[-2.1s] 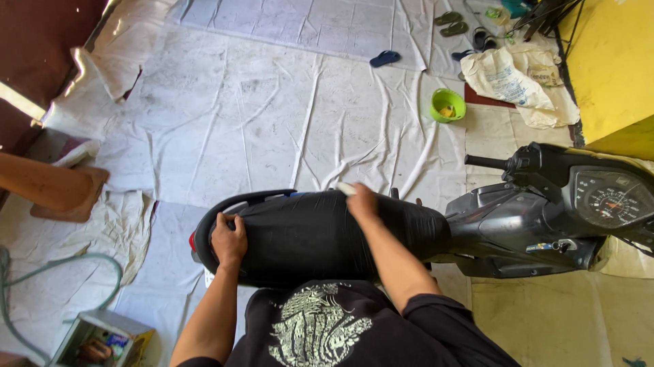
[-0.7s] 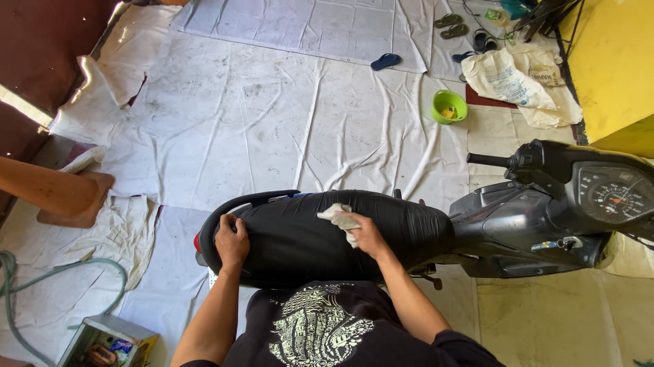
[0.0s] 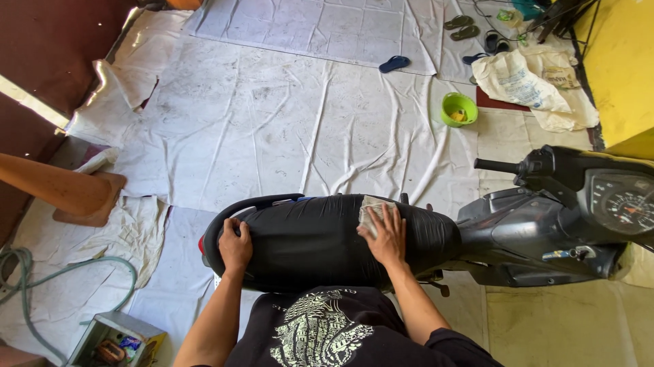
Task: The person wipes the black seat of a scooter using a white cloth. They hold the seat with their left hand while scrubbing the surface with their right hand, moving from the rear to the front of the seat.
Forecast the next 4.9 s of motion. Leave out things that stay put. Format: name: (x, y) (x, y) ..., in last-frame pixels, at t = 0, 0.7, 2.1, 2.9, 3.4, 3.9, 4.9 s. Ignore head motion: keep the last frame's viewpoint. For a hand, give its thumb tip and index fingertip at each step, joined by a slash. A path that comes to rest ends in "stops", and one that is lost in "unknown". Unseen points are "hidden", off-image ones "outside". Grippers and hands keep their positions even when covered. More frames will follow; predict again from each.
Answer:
white cloth: (374, 212) (278, 209) (245, 222) (328, 253) (290, 250) (349, 241) (455, 224)
left hand: (243, 222)/(240, 225) (242, 227)/(239, 230) (235, 220)/(241, 230) (248, 241)/(242, 226) (208, 254)/(230, 239) (298, 247)/(269, 241) (429, 250)/(421, 221)
right hand: (357, 225)/(368, 207) (276, 212)/(286, 208) (245, 237)/(243, 229) (341, 265)/(327, 260) (294, 253)/(286, 247) (310, 299)/(305, 297) (446, 230)/(452, 216)

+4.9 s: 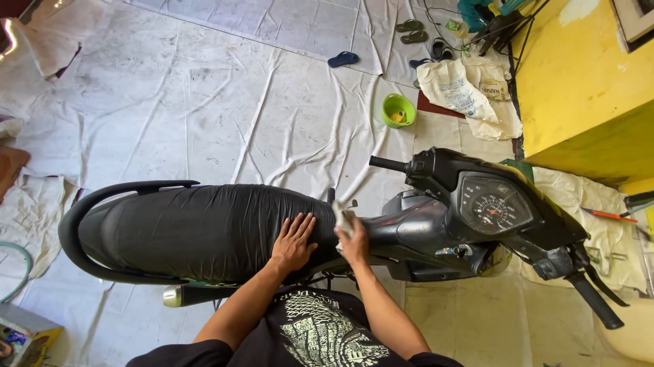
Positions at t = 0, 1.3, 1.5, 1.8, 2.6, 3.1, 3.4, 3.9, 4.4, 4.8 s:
white cloth: (343, 222) (284, 204) (307, 218) (249, 197) (134, 200) (161, 204) (111, 207) (164, 239) (241, 250) (275, 232)
left hand: (317, 246)/(314, 218) (178, 191)/(168, 187) (179, 192)/(172, 189) (177, 192)/(171, 186) (117, 198)/(126, 199) (80, 195)/(111, 195) (106, 204)/(104, 196) (127, 244)/(131, 225) (224, 259)/(211, 238) (300, 242)/(291, 217)
right hand: (334, 228)/(343, 215) (282, 199)/(282, 190) (308, 201)/(309, 198) (249, 189)/(242, 182) (146, 212)/(124, 203) (164, 194)/(156, 192) (101, 221)/(100, 216) (120, 257)/(124, 256) (205, 268)/(211, 269) (284, 245)/(275, 235)

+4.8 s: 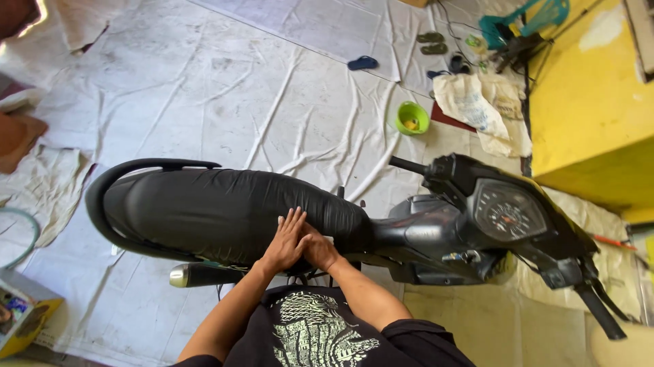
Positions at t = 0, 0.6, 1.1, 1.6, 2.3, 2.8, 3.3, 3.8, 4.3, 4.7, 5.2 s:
white cloth: (290, 224) (324, 211) (310, 210) (266, 201) (154, 201) (184, 181) (233, 173) (205, 176) (322, 194) (300, 196) (325, 198)
left hand: (312, 237)/(306, 212) (270, 234)/(274, 212) (253, 236)/(262, 219) (196, 194)/(191, 173) (133, 173)/(148, 170) (131, 174)/(155, 174) (126, 170)/(150, 172) (143, 176)/(147, 175) (188, 191)/(164, 174) (209, 194)/(192, 177) (210, 195)/(193, 178)
right hand: (297, 238)/(290, 227) (313, 225)/(311, 207) (298, 220)/(300, 202) (271, 201)/(266, 185) (152, 212)/(144, 204) (176, 194)/(187, 169) (230, 173)/(236, 174) (206, 179)/(209, 171) (319, 200)/(323, 197) (299, 194)/(302, 189) (328, 201)/(326, 197)

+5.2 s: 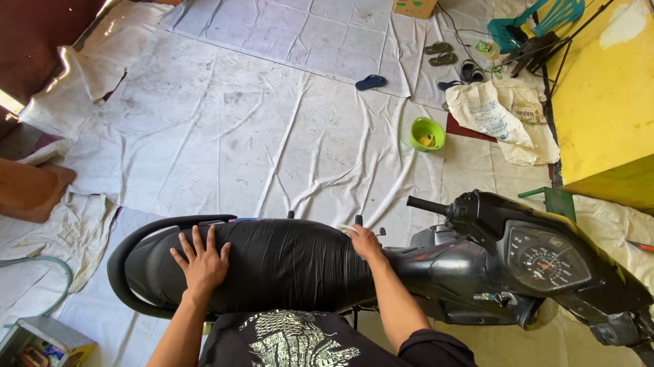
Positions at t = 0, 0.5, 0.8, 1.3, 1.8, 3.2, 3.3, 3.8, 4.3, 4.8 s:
white cloth: (347, 230) (356, 237) (328, 225) (248, 224) (240, 223) (275, 221) (241, 222) (306, 227) (275, 218) (357, 243)
left hand: (230, 243)/(212, 226) (186, 245)/(163, 236) (183, 241)/(158, 236) (183, 239)/(162, 241) (171, 241)/(164, 238) (167, 243)/(161, 235) (164, 241)/(158, 234) (161, 242)/(155, 236) (195, 237)/(183, 229) (223, 232)/(207, 227)
right hand: (351, 234)/(349, 228) (353, 231)/(355, 228) (328, 230)/(329, 222) (251, 235)/(247, 222) (239, 227)/(240, 220) (286, 224)/(279, 217) (247, 230)/(236, 222) (317, 235)/(305, 229) (277, 227)/(272, 216) (363, 235)/(361, 234)

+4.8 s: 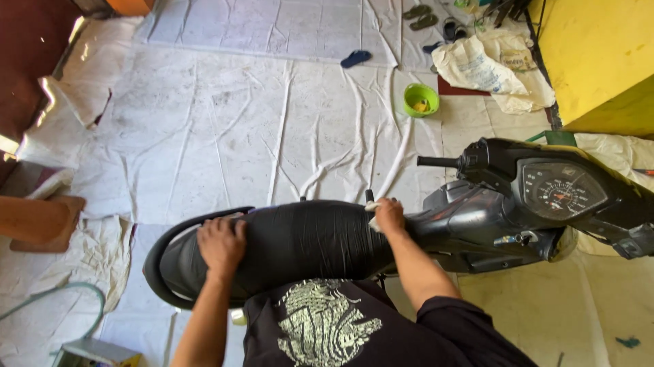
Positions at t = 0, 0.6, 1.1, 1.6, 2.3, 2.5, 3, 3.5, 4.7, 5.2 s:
white cloth: (373, 214) (297, 210) (305, 206) (272, 241) (256, 234) (281, 232) (276, 241) (244, 238) (342, 220) (375, 217)
left hand: (246, 221)/(229, 219) (280, 240)/(263, 219) (203, 244)/(188, 236) (207, 240)/(194, 234) (207, 237)/(196, 231) (209, 238)/(196, 231) (207, 238)/(196, 231) (208, 237)/(195, 232) (203, 244)/(189, 238) (320, 231)/(295, 212)
right hand: (378, 205)/(375, 204) (297, 219)/(289, 209) (304, 216)/(303, 206) (285, 227)/(288, 216) (253, 241)/(250, 224) (285, 238)/(276, 227) (279, 253)/(271, 239) (240, 247)/(233, 235) (338, 210)/(339, 204) (362, 207)/(370, 200)

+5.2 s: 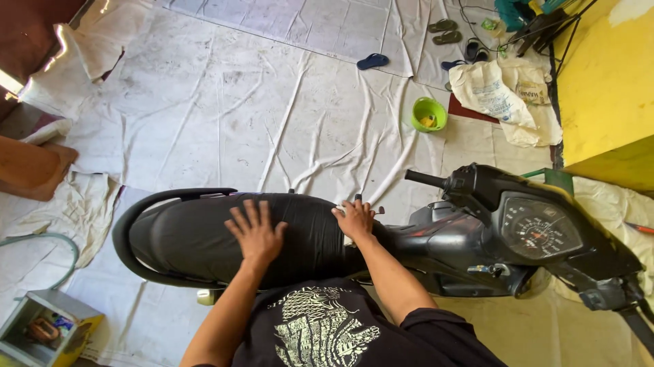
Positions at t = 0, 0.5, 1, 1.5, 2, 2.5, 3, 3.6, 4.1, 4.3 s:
white cloth: (344, 222) (338, 222) (366, 212) (281, 199) (214, 206) (202, 207) (232, 201) (255, 193) (180, 207) (179, 209)
left hand: (285, 226)/(263, 202) (288, 230)/(286, 212) (291, 236)/(292, 216) (200, 202)/(200, 197) (176, 187)/(189, 194) (157, 183)/(178, 191) (158, 184)/(179, 193) (163, 192)/(174, 192) (164, 199)/(171, 196) (153, 209)/(159, 202)
right hand: (333, 210)/(344, 205) (332, 210)/(330, 208) (351, 197)/(367, 195) (280, 194)/(284, 192) (224, 207)/(214, 200) (207, 210)/(196, 203) (242, 203)/(232, 199) (265, 194)/(256, 188) (183, 223)/(156, 215) (186, 224)/(160, 219)

